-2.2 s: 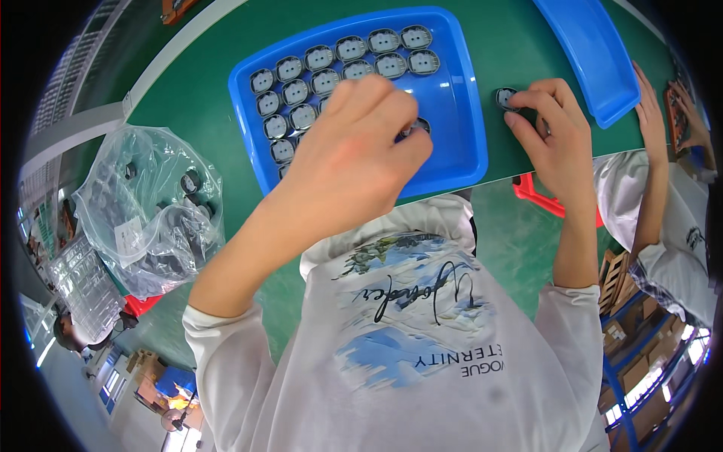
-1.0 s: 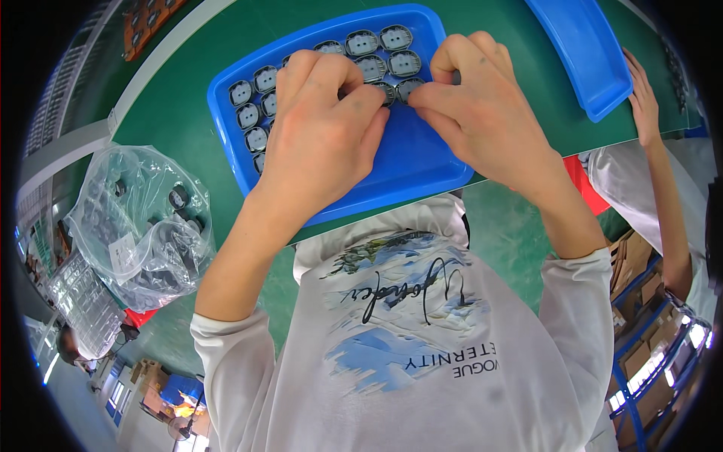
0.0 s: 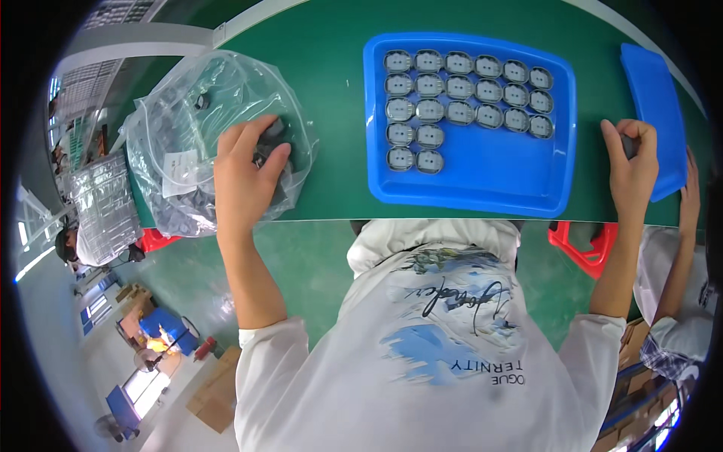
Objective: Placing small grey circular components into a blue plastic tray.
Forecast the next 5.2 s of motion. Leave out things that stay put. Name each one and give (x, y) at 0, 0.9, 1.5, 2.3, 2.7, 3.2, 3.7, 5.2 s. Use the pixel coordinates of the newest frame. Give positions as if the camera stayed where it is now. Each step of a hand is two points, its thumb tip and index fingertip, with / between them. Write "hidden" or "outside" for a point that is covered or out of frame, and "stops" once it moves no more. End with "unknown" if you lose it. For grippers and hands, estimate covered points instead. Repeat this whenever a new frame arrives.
small grey circular component: (628, 145) hidden hidden hidden (565, 121) (586, 134) (481, 147) (480, 140)
small grey circular component: (271, 131) hidden hidden hidden (255, 118) (454, 140) stops
left hand: (273, 147)/(266, 123) (289, 134)/(285, 115) (280, 148)/(272, 120) (289, 130)/(282, 114) (262, 134)/(256, 125) (446, 163)/(450, 154) (440, 159)/(450, 147) (236, 159)/(233, 150)
right hand: (603, 124)/(618, 127) (602, 107)/(602, 95) (594, 100)/(599, 89) (610, 115)/(615, 117) (577, 140)/(572, 109) (585, 156)/(590, 146) (494, 167)/(495, 157) (494, 145)/(499, 106)

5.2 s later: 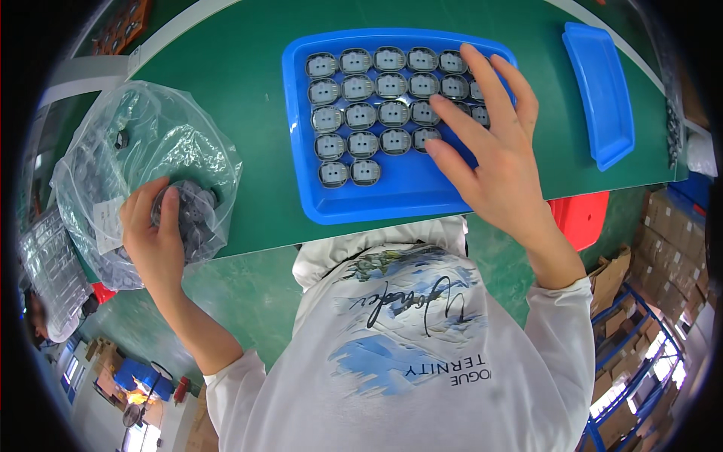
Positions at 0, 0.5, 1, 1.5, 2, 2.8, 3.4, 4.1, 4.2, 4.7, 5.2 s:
clear plastic bag of components: (145, 183) (139, 180) (130, 185) stops
small grey circular component: hidden hidden hidden hidden hidden hidden (475, 183) (471, 175) (472, 171) (461, 156) (455, 140)
small grey circular component: hidden hidden hidden hidden hidden (569, 171) (545, 125) (546, 115) (546, 115) (529, 152) (522, 170)
left hand: (168, 192)/(163, 183) (173, 251)/(163, 231) (181, 204)/(150, 145) (147, 151)/(142, 153) (260, 221)/(279, 190) (493, 164)/(487, 157) (441, 184)/(467, 168) (447, 185)/(465, 176) (447, 179)/(467, 170) (443, 173)/(455, 159) (434, 155)/(454, 142)
right hand: (440, 142)/(443, 101) (519, 177)/(531, 139) (556, 162)/(556, 135) (559, 167)/(556, 138) (426, 136)/(330, 116) (583, 173)/(568, 137) (546, 132)/(549, 117) (542, 138)/(547, 117) (539, 142)/(543, 121) (534, 162)/(534, 139) (537, 178)/(533, 158)

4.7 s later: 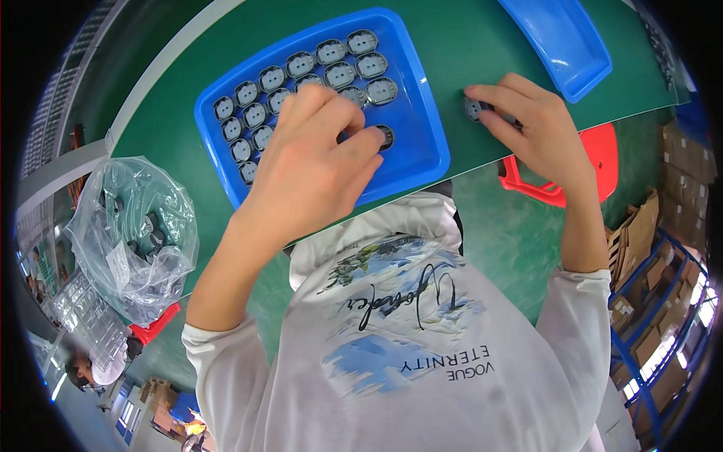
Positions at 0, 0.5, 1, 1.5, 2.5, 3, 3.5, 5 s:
small grey circular component: (382, 138) (374, 123) (370, 122) (362, 124) hidden hidden (358, 124) (358, 124)
small grey circular component: (476, 107) (473, 130) (465, 127) (420, 123) (399, 113) (399, 114) hidden (386, 115)
small grey circular component: hidden hidden hidden (469, 121) (509, 94) (508, 94) hidden (339, 168)
small grey circular component: hidden hidden hidden hidden hidden (547, 119) (556, 129) (480, 89)
left hand: (371, 160)/(373, 143) (361, 145)/(370, 126) (359, 142)/(362, 125) (352, 144)/(355, 125) (384, 137)/(391, 118) (388, 134)/(393, 117) (481, 130)/(484, 117) (334, 186)/(337, 174)
right hand: (486, 116)/(476, 92) (496, 134)/(481, 112) (482, 142)/(480, 137) (442, 140)/(439, 135) (484, 103)/(476, 64) (517, 112)/(511, 79) (534, 97)/(522, 70) (493, 105)/(492, 92)

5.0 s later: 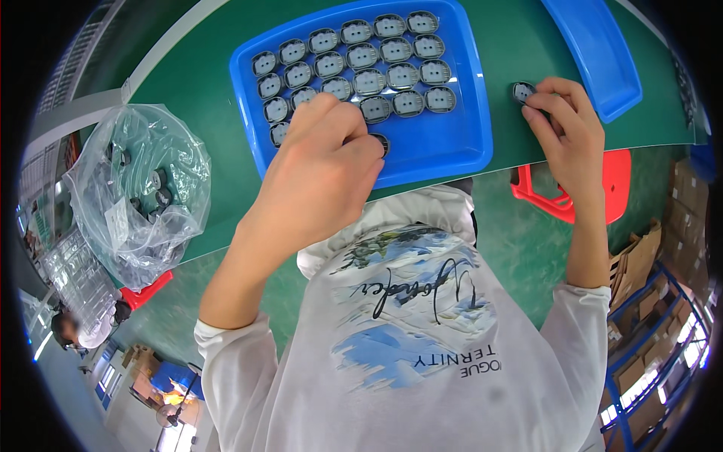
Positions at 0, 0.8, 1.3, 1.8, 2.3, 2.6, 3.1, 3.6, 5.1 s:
small grey circular component: (377, 145) (353, 142) (349, 143) stops
small grey circular component: (523, 93) (381, 140) stops
small grey circular component: hidden hidden hidden (540, 89) (530, 101) (449, 133) (439, 129) (413, 131) hidden
small grey circular component: hidden hidden hidden hidden (139, 175) (194, 154) (197, 160) (202, 167) (447, 128)
small grey circular component: hidden hidden hidden hidden (150, 162) (221, 153) (212, 126) stops
left hand: (367, 164)/(374, 151) (352, 162)/(351, 155) (344, 164)/(341, 155) (142, 189)/(134, 180) (146, 176)/(132, 165) (194, 159)/(179, 147) (201, 174)/(194, 173) (205, 182)/(191, 175) (417, 144)/(425, 134)
right hand: (530, 110)/(532, 98) (405, 159)/(417, 155) (432, 140)/(418, 121) (541, 91)/(543, 77) (531, 122)/(535, 105) (463, 153)/(461, 143) (461, 143)/(456, 136) (435, 148)/(435, 142) (603, 121)/(606, 113)

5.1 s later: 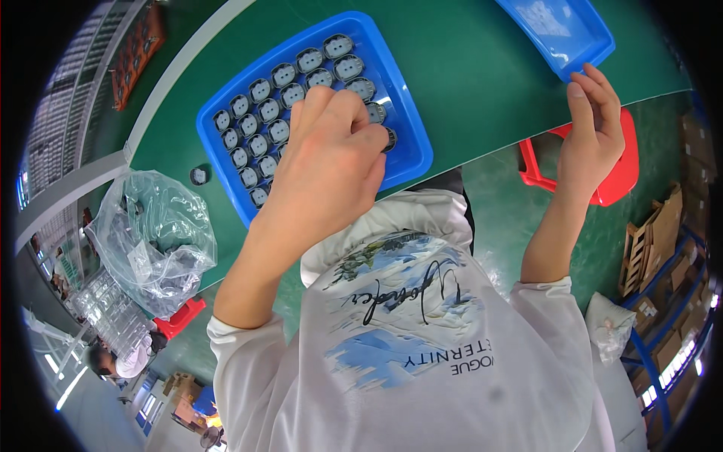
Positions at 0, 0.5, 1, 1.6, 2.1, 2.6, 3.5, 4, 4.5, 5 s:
blue plastic tray: (316, 122) (316, 122) (307, 132) (311, 130) (307, 126) (289, 135) outside (117, 50) stops
blue plastic tray: (558, 28) (558, 28) (558, 28) (558, 28) (558, 28) (558, 28) (558, 28) outside (278, 55) (278, 55)
small grey circular component: (200, 175) (200, 175) (200, 175) (200, 175) (200, 175) (200, 175) (200, 175) (200, 175) (200, 175) (188, 166)
handful of grey circular components: hidden hidden hidden hidden hidden hidden hidden hidden (152, 222) (152, 181)
left hand: (371, 159)/(373, 149) (263, 191)/(242, 176) (279, 210)/(222, 175) (332, 185)/(289, 100) unknown
right hand: (572, 83)/(573, 73) (435, 152)/(435, 127) (411, 154)/(411, 130) (401, 147)/(408, 117) (405, 147)/(412, 128) (400, 130)/(407, 69) outside (503, 2)/outside (259, 169)/(219, 148) (195, 175)/(185, 172)

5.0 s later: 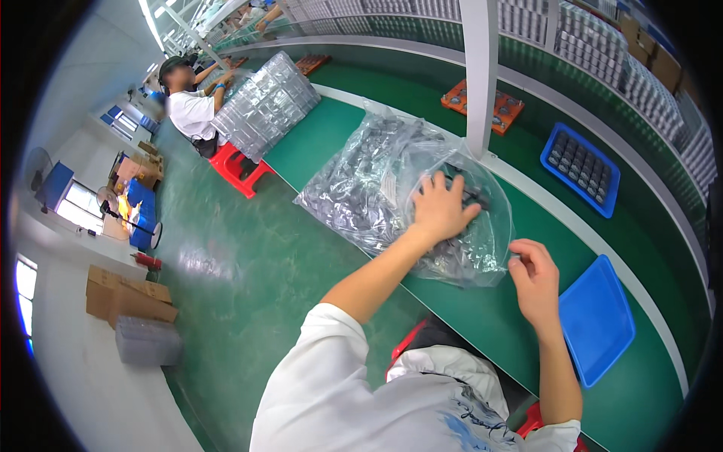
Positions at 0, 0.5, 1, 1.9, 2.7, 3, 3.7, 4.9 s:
blue plastic tray: (596, 320) (596, 320) (596, 320) (596, 320) (574, 325) stops
clear plastic bag of components: (404, 198) (385, 187) (399, 197) stops
handful of grey circular components: (454, 181) (436, 173) (420, 167) (440, 185) (558, 331) (534, 348) stops
small grey circular component: hidden hidden hidden hidden (575, 293) (570, 299) (552, 308) (557, 290)
left hand: (474, 210)/(456, 177) (429, 190)/(408, 170) (425, 183)/(418, 164) (449, 169)/(450, 156) (525, 346)/(551, 321) (534, 319)/(548, 309) (536, 293)/(550, 286) (542, 286)/(553, 275)
right hand: (510, 262)/(508, 249) (424, 229)/(437, 193) (425, 195)/(428, 173) (441, 189)/(450, 161) (545, 358)/(560, 330) (566, 317)/(574, 296) (553, 325)/(555, 314) (559, 307)/(562, 299)

